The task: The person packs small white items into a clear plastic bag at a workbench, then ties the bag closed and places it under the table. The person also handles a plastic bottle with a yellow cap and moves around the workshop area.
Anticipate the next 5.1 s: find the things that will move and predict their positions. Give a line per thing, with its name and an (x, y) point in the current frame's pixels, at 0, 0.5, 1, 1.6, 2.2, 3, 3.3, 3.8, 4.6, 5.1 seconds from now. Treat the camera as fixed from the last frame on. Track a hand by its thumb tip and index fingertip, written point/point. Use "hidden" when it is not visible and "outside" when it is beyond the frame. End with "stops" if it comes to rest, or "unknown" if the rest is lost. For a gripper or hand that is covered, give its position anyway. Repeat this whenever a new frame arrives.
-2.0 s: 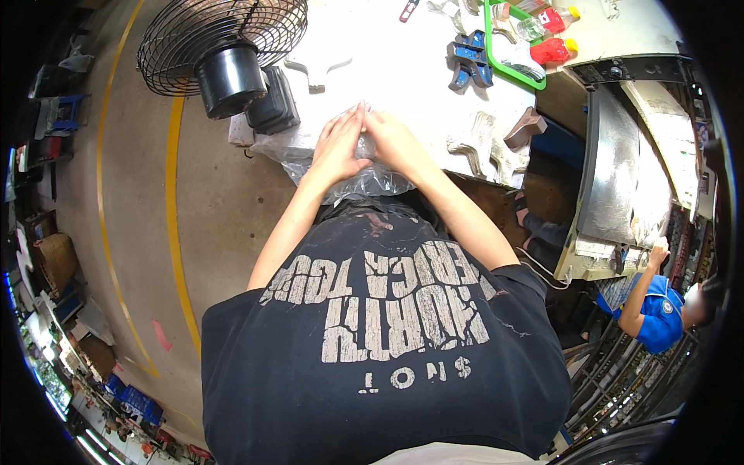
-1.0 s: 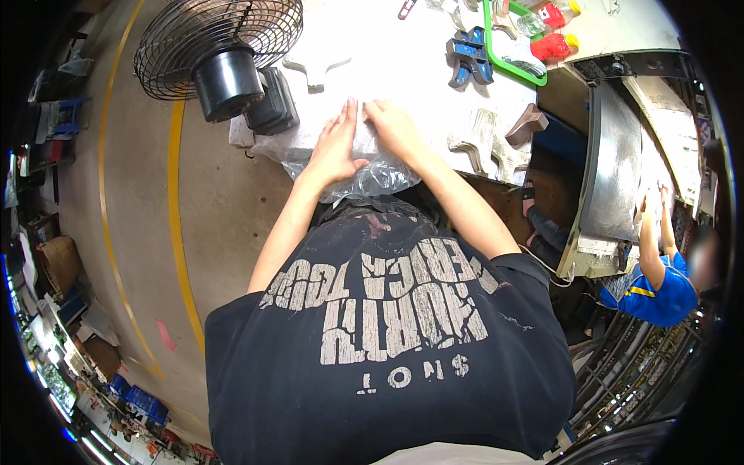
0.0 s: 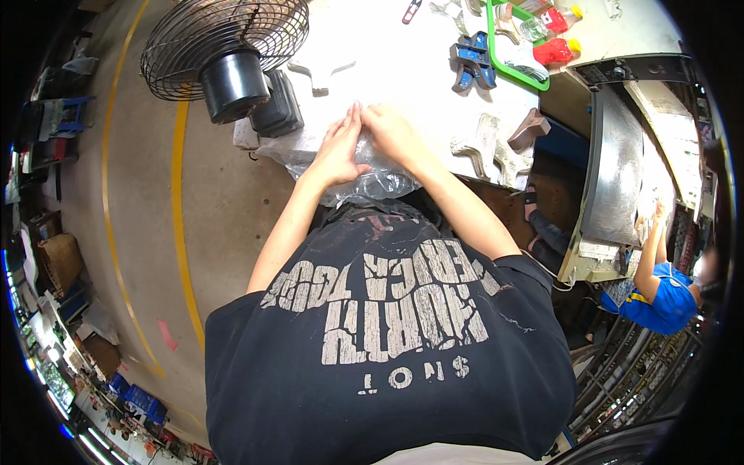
clear plastic bag: (367, 160) (370, 157) (375, 156) (385, 154) (415, 196) (386, 103) (393, 126) (383, 150) (449, 192) (431, 177)
small flat metal blade: hidden hidden (395, 117) (424, 123) (429, 158) hidden hidden (492, 99) (533, 93) (474, 113)
left hand: (367, 168)/(355, 103) (368, 167)/(359, 105) (368, 168)/(362, 107) (367, 162)/(379, 133) (370, 205)/(402, 181) (237, 121)/(278, 79) (300, 152)/(316, 74) (296, 135)/(338, 103) (382, 204)/(415, 191) (324, 157)/(324, 121)
right hand: (375, 120)/(372, 114) (385, 135)/(382, 130) (403, 134)/(400, 127) (433, 130)/(432, 124) (441, 161)/(439, 162) (524, 111)/(512, 99) (506, 114)/(497, 108) (507, 118)/(502, 112) (539, 120)/(524, 112) (549, 128)/(542, 121)

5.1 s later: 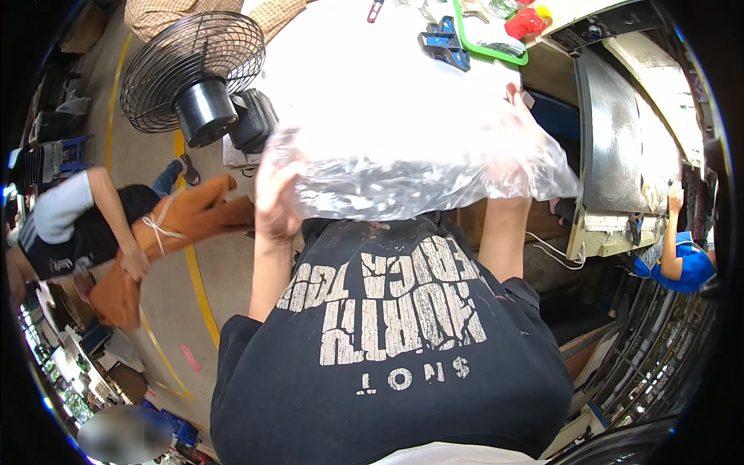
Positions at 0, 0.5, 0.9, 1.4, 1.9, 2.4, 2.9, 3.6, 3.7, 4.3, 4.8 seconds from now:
clear plastic bag: (407, 169) (333, 159) (349, 169) (350, 161) (349, 162) (348, 163) (346, 162) (355, 182) (353, 185) (392, 165) (361, 150)
small flat metal blade: (438, 96) (381, 131) hidden hidden hidden hidden hidden (410, 131) (404, 149) (457, 150) (460, 166)
left hand: (298, 164)/(297, 129) (301, 196)/(301, 161) (277, 221)/(262, 197) (375, 153)/(370, 107) (377, 161)/(370, 108) unknown
right hand: (527, 100)/(517, 94) (406, 128)/(399, 122) (430, 78)/(425, 80) (389, 140)/(389, 132) (396, 131)/(391, 121) (396, 122)/(393, 114) (413, 105)/(415, 102) (435, 131)/(424, 129) (430, 146)/(416, 145) (476, 155)/(470, 144) (484, 162)/(474, 162)

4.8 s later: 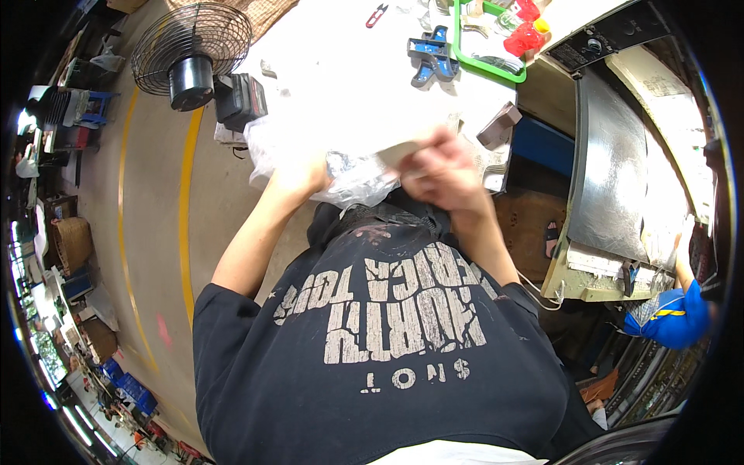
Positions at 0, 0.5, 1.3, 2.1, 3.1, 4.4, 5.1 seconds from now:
clear plastic bag: (337, 145) (333, 136) (345, 132) (342, 134) (344, 140) (339, 139) (345, 134)
small flat metal blade: (398, 153) (391, 113) (385, 81) (360, 96) hidden hidden hidden
left hand: (325, 175)/(325, 155) (306, 170)/(306, 146) (315, 154)/(309, 130) (328, 144)/(320, 136) (348, 154)/(341, 113) (345, 154)/(343, 110) (343, 150)/(340, 110)
right hand: (423, 152)/(416, 153) (368, 96)/(370, 99) (396, 82)/(398, 83) (368, 96)/(369, 97) (363, 125)/(360, 120) (359, 136)/(351, 126) (376, 111)/(381, 112)

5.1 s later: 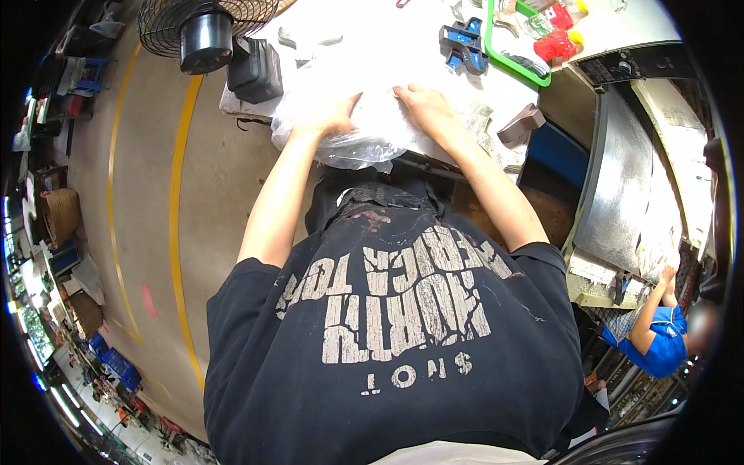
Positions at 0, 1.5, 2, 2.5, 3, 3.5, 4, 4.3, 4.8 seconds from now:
clear plastic bag: (363, 114) (366, 112) (362, 118) (358, 118) (359, 119) (341, 152) (262, 246) (209, 283) (148, 244)
small flat metal blade: hidden hidden hidden hidden hidden hidden hidden (186, 300) (128, 235)
left hand: (359, 131)/(359, 88) (367, 121)/(364, 86) (361, 131)/(344, 104) (360, 130)/(344, 102) (362, 129)/(345, 102) (345, 137)/(336, 121) (256, 250)/(253, 243) (221, 287)/(220, 276) (170, 252)/(170, 244)
right hand: (399, 95)/(402, 96) (392, 126)/(388, 119) (384, 127)/(376, 117) (369, 122)/(365, 115) (389, 115)/(381, 104) (396, 132)/(388, 127) (253, 266)/(257, 261) (183, 292)/(188, 294) (125, 230)/(127, 233)

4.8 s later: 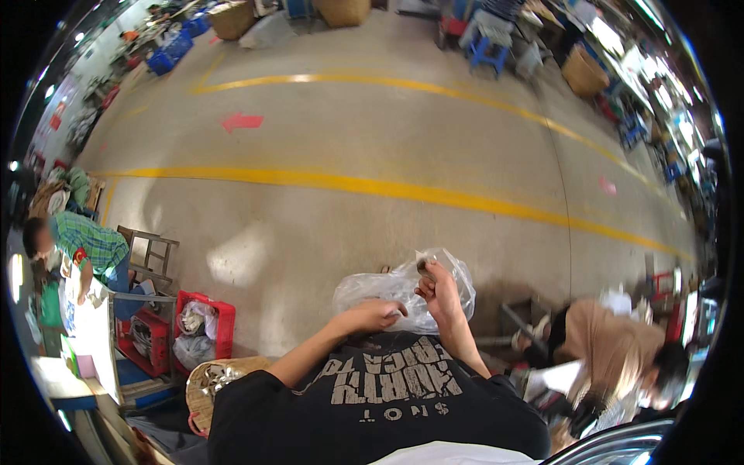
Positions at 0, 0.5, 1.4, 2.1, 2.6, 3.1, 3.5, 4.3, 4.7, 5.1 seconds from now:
clear plastic bag: (405, 291) (317, 146) (284, 56) (236, 18) (241, 6) (231, 6) (223, 1) outside outside outside
small flat metal blade: (422, 266) hidden hidden (249, 11) outside outside outside outside stops
left hand: (393, 317)/(401, 314) (279, 120)/(277, 114) outside (230, 21)/(230, 17) (233, 10)/(230, 9) (220, 13)/(220, 11) (211, 0)/(213, 3) outside outside outside
right hand: (428, 263)/(424, 266) (338, 142)/(332, 150) (293, 44)/(291, 45) (249, 8)/(248, 9) outside outside outside outside outside outside

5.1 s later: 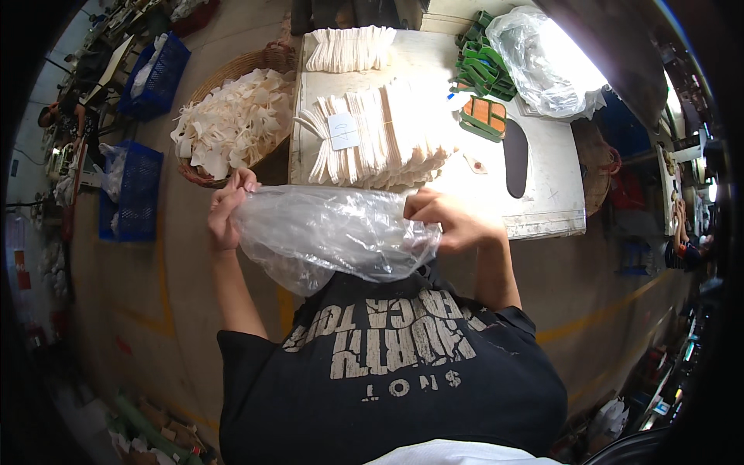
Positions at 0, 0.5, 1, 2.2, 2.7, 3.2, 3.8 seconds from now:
clear plastic bag: (335, 232) (360, 225) (407, 241) (335, 223) (290, 215) (270, 215) (312, 211)
bundle of white pieces with paper label: (374, 133) (381, 124) (507, 171) (480, 186) stops
banded bundle of white pieces: (384, 174) (384, 174) (384, 174) (384, 174) (376, 148) (459, 130) (309, 196)
left hand: (238, 186)/(250, 197) (334, 192)/(330, 149) (440, 223)/(469, 189) (289, 203)/(277, 185) (226, 207)/(218, 178) (238, 223)/(244, 178) (252, 230)/(242, 141)
right hand: (412, 251)/(411, 234) (428, 151)/(448, 139) (541, 207)/(547, 201) (383, 222)/(368, 189) (399, 166)/(416, 125) (452, 177)/(444, 149) (339, 197)/(337, 184)

